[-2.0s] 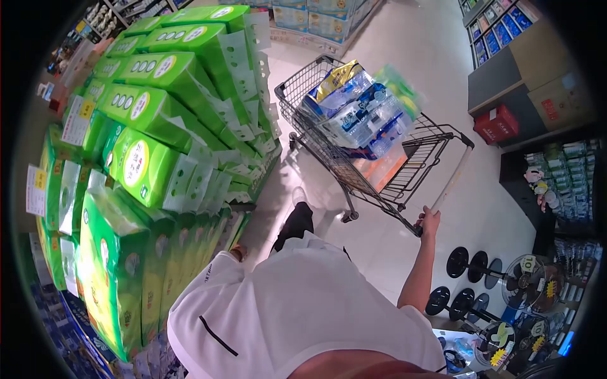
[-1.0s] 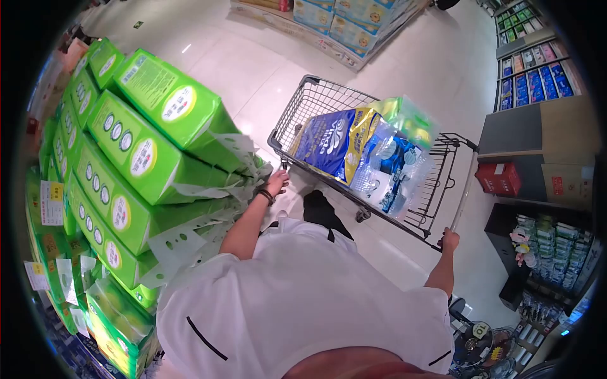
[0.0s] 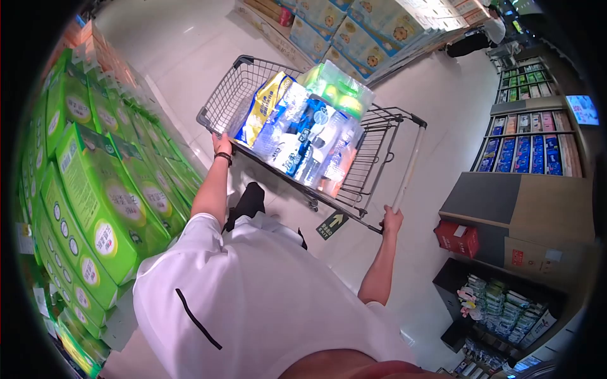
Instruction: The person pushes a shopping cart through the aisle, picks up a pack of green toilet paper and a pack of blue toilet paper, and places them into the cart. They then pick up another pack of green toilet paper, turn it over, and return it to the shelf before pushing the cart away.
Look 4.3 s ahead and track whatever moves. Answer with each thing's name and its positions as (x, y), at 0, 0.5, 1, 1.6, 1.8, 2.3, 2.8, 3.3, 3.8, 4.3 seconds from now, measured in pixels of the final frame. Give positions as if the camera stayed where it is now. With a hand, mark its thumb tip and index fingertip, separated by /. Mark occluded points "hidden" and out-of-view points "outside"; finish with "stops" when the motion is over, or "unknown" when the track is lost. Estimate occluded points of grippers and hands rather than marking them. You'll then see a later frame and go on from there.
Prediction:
metal wire shopping cart: (313, 140) (280, 67) (269, 16) outside outside outside outside outside outside outside
left hand: (224, 132)/(216, 133) (236, 105)/(237, 108) (292, 44)/(286, 44) (215, 30)/(212, 31) (203, 23)/(201, 24) (188, 11)/(185, 12) outside (209, 55)/(211, 59) (212, 35)/(213, 39) (155, 27)/(156, 31)
right hand: (386, 206)/(388, 210) (343, 121)/(346, 122) (278, 63)/(279, 62) (364, 49)/(362, 51) (347, 43)/(346, 46) outside outside outside outside outside

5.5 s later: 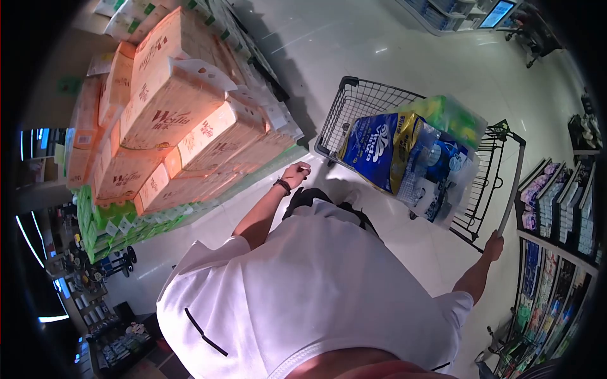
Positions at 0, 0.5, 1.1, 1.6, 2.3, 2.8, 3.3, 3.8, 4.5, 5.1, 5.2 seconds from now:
metal wire shopping cart: (417, 161) (414, 113) (384, 49) outside outside outside outside outside outside outside outside
left hand: (307, 172)/(307, 169) (288, 205)/(288, 206) (360, 79)/(358, 82) (379, 38)/(371, 40) (313, 2)/(305, 2) outside outside outside outside outside outside
right hand: (495, 229)/(496, 238) (498, 183)/(499, 190) (456, 107)/(458, 114) (395, 58)/(396, 65) (429, 28)/(428, 30) outside outside outside outside outside outside

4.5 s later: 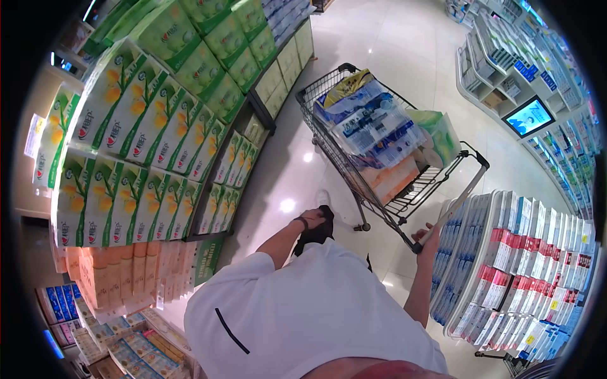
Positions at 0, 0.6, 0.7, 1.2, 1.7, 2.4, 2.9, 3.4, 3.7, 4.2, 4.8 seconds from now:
metal wire shopping cart: (387, 152) (391, 136) (393, 134) (396, 126) (400, 104) (398, 56) (392, 37) (392, 26) (394, 21) (389, 13) (372, 0)
left hand: (323, 222)/(321, 216) (277, 167)/(277, 170) (283, 157)/(283, 159) (269, 201)/(270, 206) (321, 94)/(320, 101) (334, 58)/(334, 62) (341, 41)/(341, 46) (348, 32)/(351, 36) (353, 28)/(357, 31) (356, 20)/(357, 24) (341, 10)/(341, 14)
right hand: (438, 226)/(426, 225) (463, 197)/(457, 212) (461, 194)/(458, 210) (469, 176)/(470, 195) (473, 137)/(477, 155) (466, 91)/(471, 103) (457, 64)/(461, 73) (452, 42)/(457, 51) (451, 33)/(458, 40) (444, 21)/(451, 27) (422, 4)/(428, 8)

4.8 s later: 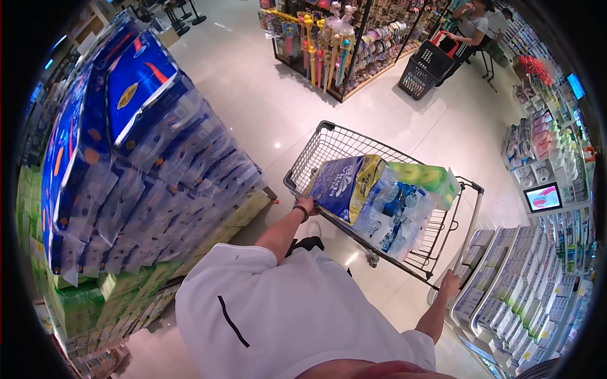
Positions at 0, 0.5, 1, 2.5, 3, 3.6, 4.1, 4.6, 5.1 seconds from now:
metal wire shopping cart: (382, 201) (359, 156) (332, 118) (260, 48) (243, 43) (240, 33) (237, 23) (231, 26) (221, 31)
left hand: (313, 197)/(312, 199) (290, 154)/(295, 161) (298, 203)/(298, 205) (266, 83)/(262, 86) (257, 74)/(246, 73) (250, 65)/(247, 58) (254, 50)/(245, 44) (260, 91)/(252, 98) (224, 103)/(227, 106)
right hand: (451, 271)/(452, 278) (434, 222)/(439, 226) (396, 173)/(400, 172) (351, 90)/(349, 91) (291, 53)/(289, 62) (286, 31)/(285, 37) (280, 15)/(280, 20) (267, 11)/(268, 15) (262, 16)/(265, 16)

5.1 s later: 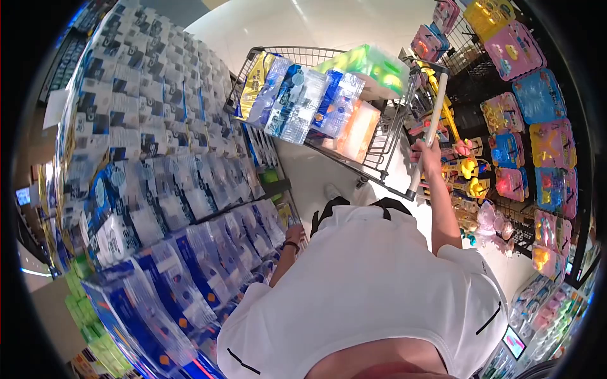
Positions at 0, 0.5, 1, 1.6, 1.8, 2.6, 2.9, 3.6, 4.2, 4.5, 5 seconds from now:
metal wire shopping cart: (332, 109) (332, 97) (348, 84) (351, 84) (345, 88) (345, 89) (344, 89) (341, 103) (337, 116) (340, 115) (341, 100)
left hand: (301, 223)/(304, 226) (307, 204)/(307, 204) (320, 200)/(323, 200) (312, 153)/(310, 148) (313, 142)/(310, 137) (318, 133)/(318, 135) (319, 133)/(319, 135) (314, 141)/(315, 145) (309, 149)/(310, 152) (307, 144)/(307, 148) (293, 116)/(290, 116)
right hand: (419, 140)/(422, 140) (421, 126)/(424, 124) (420, 115)/(424, 110) (421, 122)/(424, 119) (421, 121)/(424, 116) (424, 118)/(428, 113) (425, 114)/(429, 108) (423, 134)/(428, 128) (415, 163)/(418, 158) (410, 170)/(414, 170) (374, 162)/(381, 162)

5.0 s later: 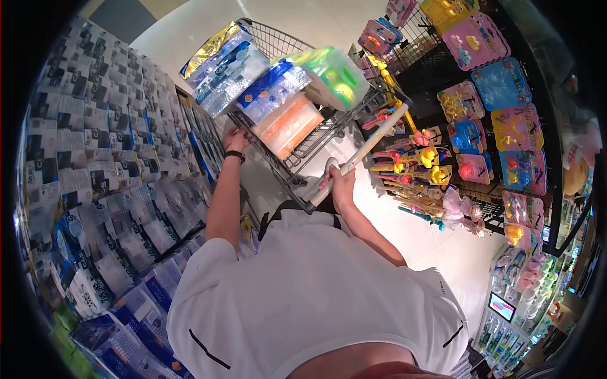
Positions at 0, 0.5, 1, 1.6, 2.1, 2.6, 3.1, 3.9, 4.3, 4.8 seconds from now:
metal wire shopping cart: (292, 104) (285, 88) (273, 66) (256, 40) (256, 22) (237, 15) (229, 14) (224, 2) outside outside
left hand: (243, 126)/(240, 126) (231, 107)/(226, 104) (224, 95)/(220, 96) (228, 80)/(221, 84) (239, 58)/(232, 59) (214, 54)/(213, 59) (175, 66)/(179, 75) (192, 49)/(194, 51) (194, 42)/(196, 41) (177, 45)/(179, 45)
right hand: (332, 167)/(340, 166) (310, 148)/(318, 145) (309, 109)/(316, 104) (317, 53)/(320, 50) (321, 19)/(322, 18) outside outside outside outside outside

